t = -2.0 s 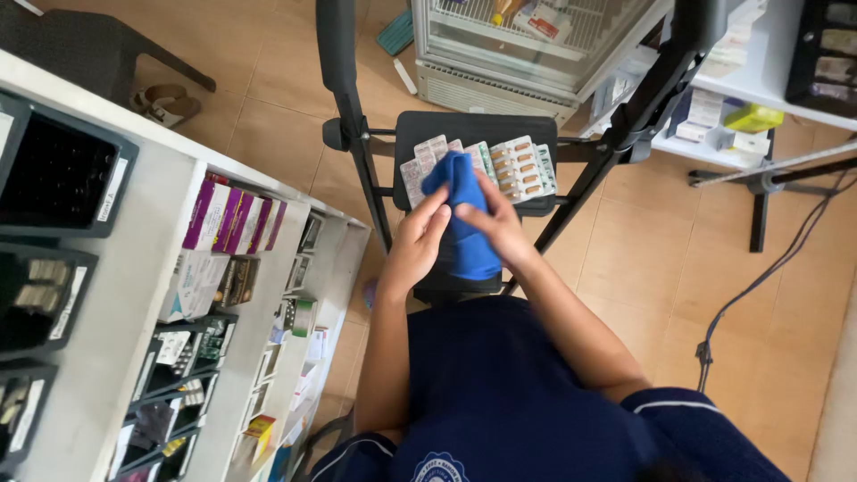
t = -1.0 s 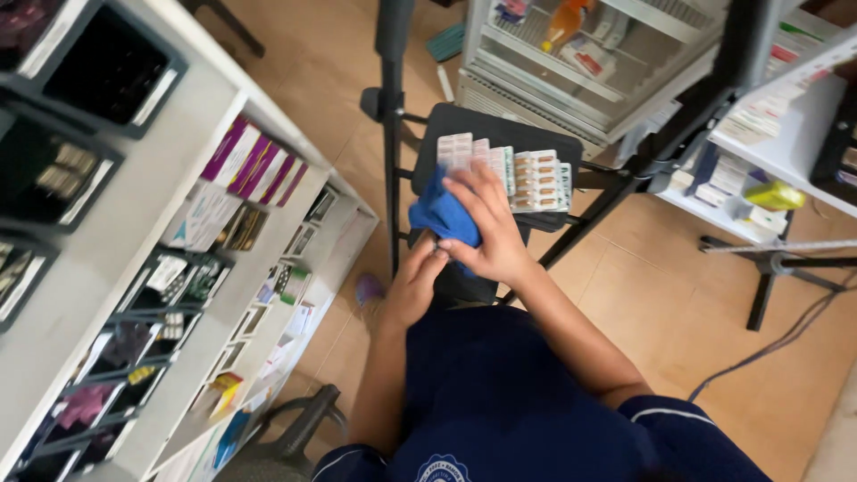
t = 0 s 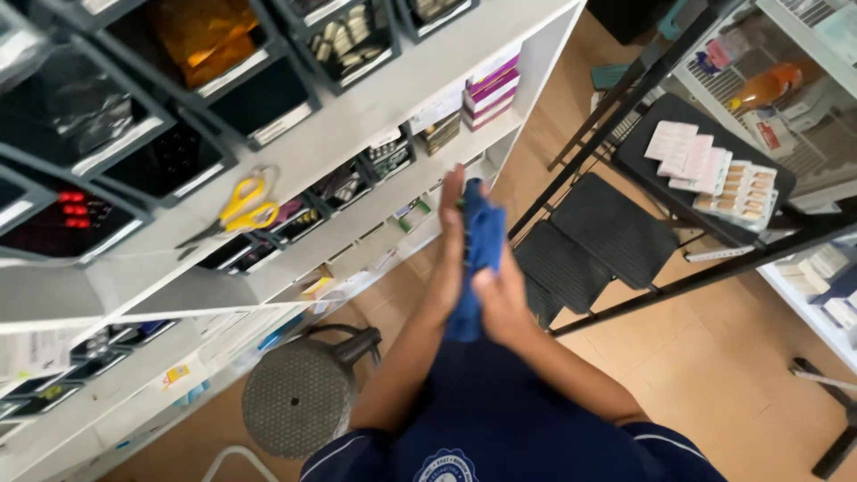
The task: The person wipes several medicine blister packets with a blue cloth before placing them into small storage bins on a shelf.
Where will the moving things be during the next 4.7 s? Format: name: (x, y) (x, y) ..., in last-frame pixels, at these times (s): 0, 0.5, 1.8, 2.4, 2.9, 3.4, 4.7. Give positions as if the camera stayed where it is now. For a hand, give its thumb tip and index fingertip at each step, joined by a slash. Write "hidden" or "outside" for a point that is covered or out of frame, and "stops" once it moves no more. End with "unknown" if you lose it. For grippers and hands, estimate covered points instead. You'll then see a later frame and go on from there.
blue cloth: (478, 261) (385, 324) (447, 237) (367, 211) (412, 207) (611, 198) (691, 94)
green capsule blister pack: (467, 208) (361, 242) (374, 245) (255, 155) (225, 93) (225, 93) hidden
orange capsule blister pack: (669, 142) (669, 142) (669, 142) (669, 142) (669, 142) (669, 142) (640, 101)
left hand: (458, 207)/(460, 167) (365, 240)/(347, 180) (350, 221)/(367, 185) (302, 189)/(232, 154) (377, 187)/(369, 151) (598, 179)/(608, 156) (621, 130)/(637, 115)
right hand: (472, 269)/(481, 217) (365, 320)/(387, 224) (436, 233)/(430, 195) (344, 200)/(334, 160) (389, 187)/(391, 150) (606, 161)/(613, 141) (676, 105)/(722, 58)

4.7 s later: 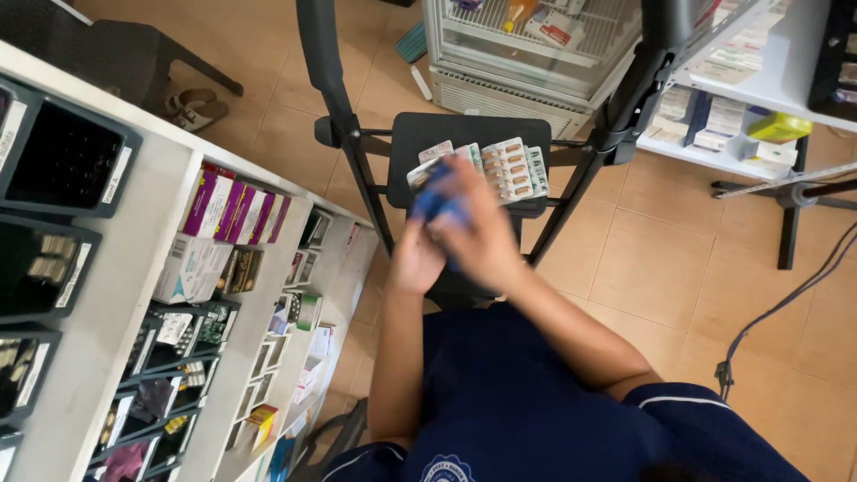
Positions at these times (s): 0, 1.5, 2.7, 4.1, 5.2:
blue cloth: (439, 204) (438, 276) (480, 223) (534, 232) (560, 275)
orange capsule blister pack: (426, 174) hidden (428, 163) (432, 147) (432, 147)
green capsule blister pack: (437, 151) (437, 151) (468, 159) (505, 165) (548, 219)
green capsule blister pack: hidden (470, 158) (470, 158) (511, 157) (563, 209)
green capsule blister pack: hidden hidden hidden (515, 160) (557, 213)
orange capsule blister pack: (509, 170) (509, 170) (509, 170) (526, 152) (561, 200)
white capsule blister pack: (536, 171) (536, 171) (536, 171) (546, 152) (563, 200)
left hand: (418, 211)/(429, 186) (422, 209)/(393, 180) (474, 201)/(467, 126) (499, 211)/(500, 128) (538, 249)/(553, 191)
right hand: (429, 222)/(453, 158) (437, 225)/(416, 186) (471, 217)/(477, 179) (525, 199)/(536, 162) (553, 232)/(558, 226)

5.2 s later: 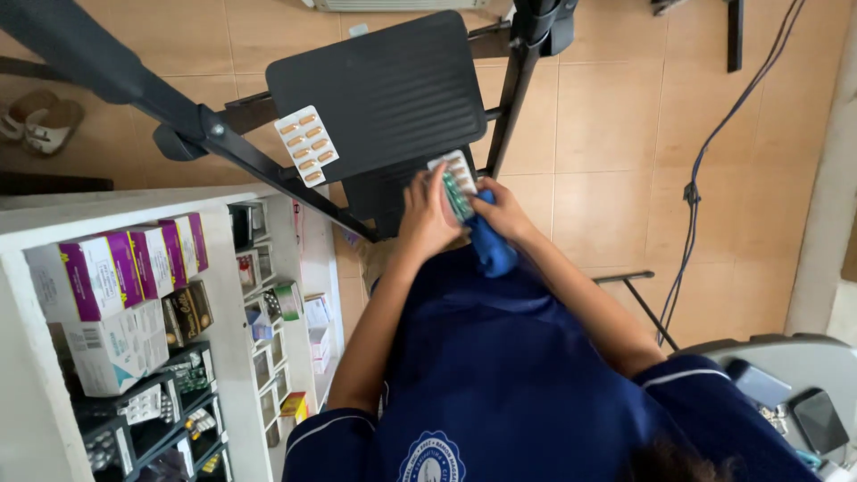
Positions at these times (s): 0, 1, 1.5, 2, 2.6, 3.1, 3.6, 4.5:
blue cloth: (490, 241) (462, 214) (470, 218) (443, 247) (450, 260) (454, 258) (418, 275) (358, 203)
green capsule blister pack: (453, 195) (420, 182) (413, 190) (414, 225) (419, 326) (399, 325) (343, 261) (286, 179)
green capsule blister pack: (455, 191) (426, 179) (412, 199) (412, 199) (412, 199) hidden hidden hidden
green capsule blister pack: (457, 189) (429, 178) (411, 202) stops
orange capsule blister pack: (454, 174) (438, 171) (426, 189) stops
white capsule blister pack: (459, 169) (446, 167) (439, 176) stops
left hand: (458, 226)/(444, 164) (435, 208)/(404, 162) (446, 214)/(406, 182) (443, 223)/(426, 186) (450, 280)/(447, 238) (408, 250)/(384, 206) (345, 224)/(347, 205) (325, 202)/(296, 178)
right hand: (466, 202)/(468, 193) (453, 183)/(463, 161) (468, 184)/(478, 173) (449, 253)/(448, 196) (422, 278)/(431, 212) (464, 197)/(424, 177) (410, 261)/(389, 235) (337, 178)/(350, 159)

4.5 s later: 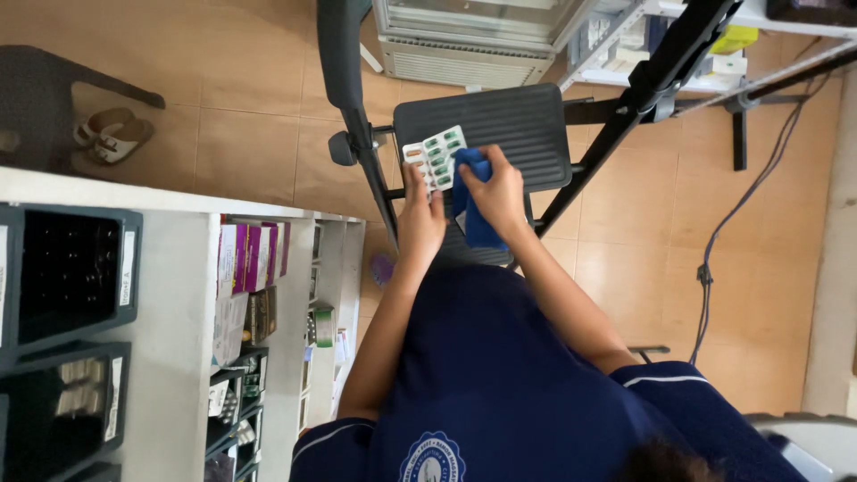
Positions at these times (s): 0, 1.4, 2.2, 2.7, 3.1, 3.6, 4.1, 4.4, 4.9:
blue cloth: (474, 198) (572, 245) (583, 244) (591, 229) (565, 195) (533, 209) (517, 223) (512, 238) (529, 232)
green capsule blister pack: (443, 157) (482, 177) stops
green capsule blister pack: hidden (486, 228) (596, 276) (584, 286) (592, 257) (614, 271) (485, 208) (488, 195) (496, 176)
left hand: (438, 193)/(413, 166) (511, 246)/(472, 210) (592, 268)/(584, 229) (535, 260)/(545, 241) (557, 273)/(551, 215) (579, 287)/(590, 245) (478, 225)/(458, 175) (481, 216)/(472, 164) (533, 234)/(509, 203)
right hand: (460, 171)/(475, 154) (545, 226)/(550, 203) (578, 234)/(575, 205) (600, 191)/(606, 180) (591, 193)/(579, 161) (556, 202)/(538, 176) (507, 224)/(507, 189) (497, 226)/(496, 197) (523, 191)/(526, 187)

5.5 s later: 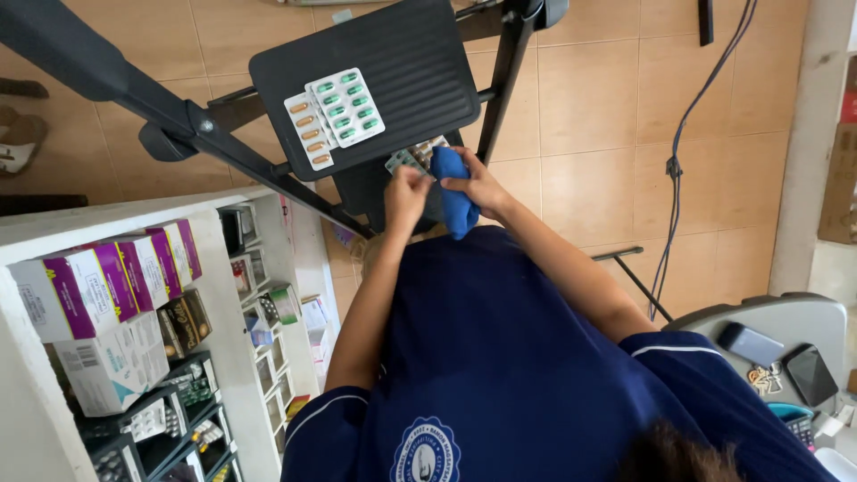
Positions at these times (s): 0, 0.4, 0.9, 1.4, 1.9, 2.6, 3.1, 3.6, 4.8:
blue cloth: (455, 190) (446, 186) (442, 189) (459, 179) (475, 202) (463, 214) (468, 206) (469, 208) (457, 248)
green capsule blister pack: (404, 165) (411, 173) (428, 201) (463, 233) (446, 229) (471, 239) (448, 257) (449, 270) (424, 263)
left hand: (431, 178)/(419, 177) (417, 195)/(385, 157) (439, 198)/(433, 175) (448, 205)/(441, 181) (446, 208)/(445, 194) (423, 211)/(441, 168) (391, 221)/(409, 166) (397, 230)/(414, 168) (384, 231)/(395, 172)
right hand: (439, 181)/(447, 145) (427, 175)/(436, 143) (427, 175)/(424, 153) (451, 188)/(446, 161) (468, 207)/(462, 190) (451, 226)/(448, 209) (455, 217)/(455, 194) (455, 211)/(448, 203) (438, 268)/(437, 255)

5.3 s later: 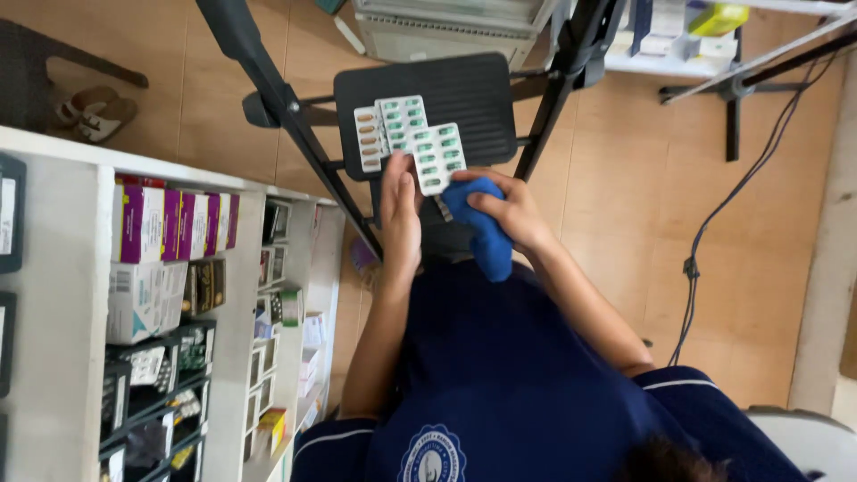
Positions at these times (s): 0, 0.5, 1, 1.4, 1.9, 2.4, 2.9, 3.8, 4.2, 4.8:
blue cloth: (479, 224) (468, 197) (496, 208) (488, 220) (461, 179) (463, 188) (472, 193) (472, 221) (475, 214) (474, 231)
green capsule blister pack: (438, 158) (431, 130) (433, 96) stops
orange capsule blister pack: (443, 208) (443, 208) (443, 208) (447, 176) (462, 197) (471, 247) (456, 225) (484, 248) (465, 255) (474, 204)
left hand: (409, 172)/(400, 148) (418, 174)/(419, 149) (436, 216)/(444, 204) (447, 219)/(424, 169) (425, 196)/(454, 176) (446, 212)/(442, 157) (468, 212)/(441, 165) (433, 195)/(457, 161) (425, 195)/(451, 158) (418, 189)/(452, 154)
right hand: (466, 204)/(453, 179) (446, 180)/(441, 160) (475, 204)/(471, 186) (466, 212)/(471, 193) (446, 183)/(453, 167) (448, 193)/(451, 157) (468, 201)/(461, 188) (450, 225)/(457, 210) (457, 219)/(462, 202) (442, 242)/(452, 222)

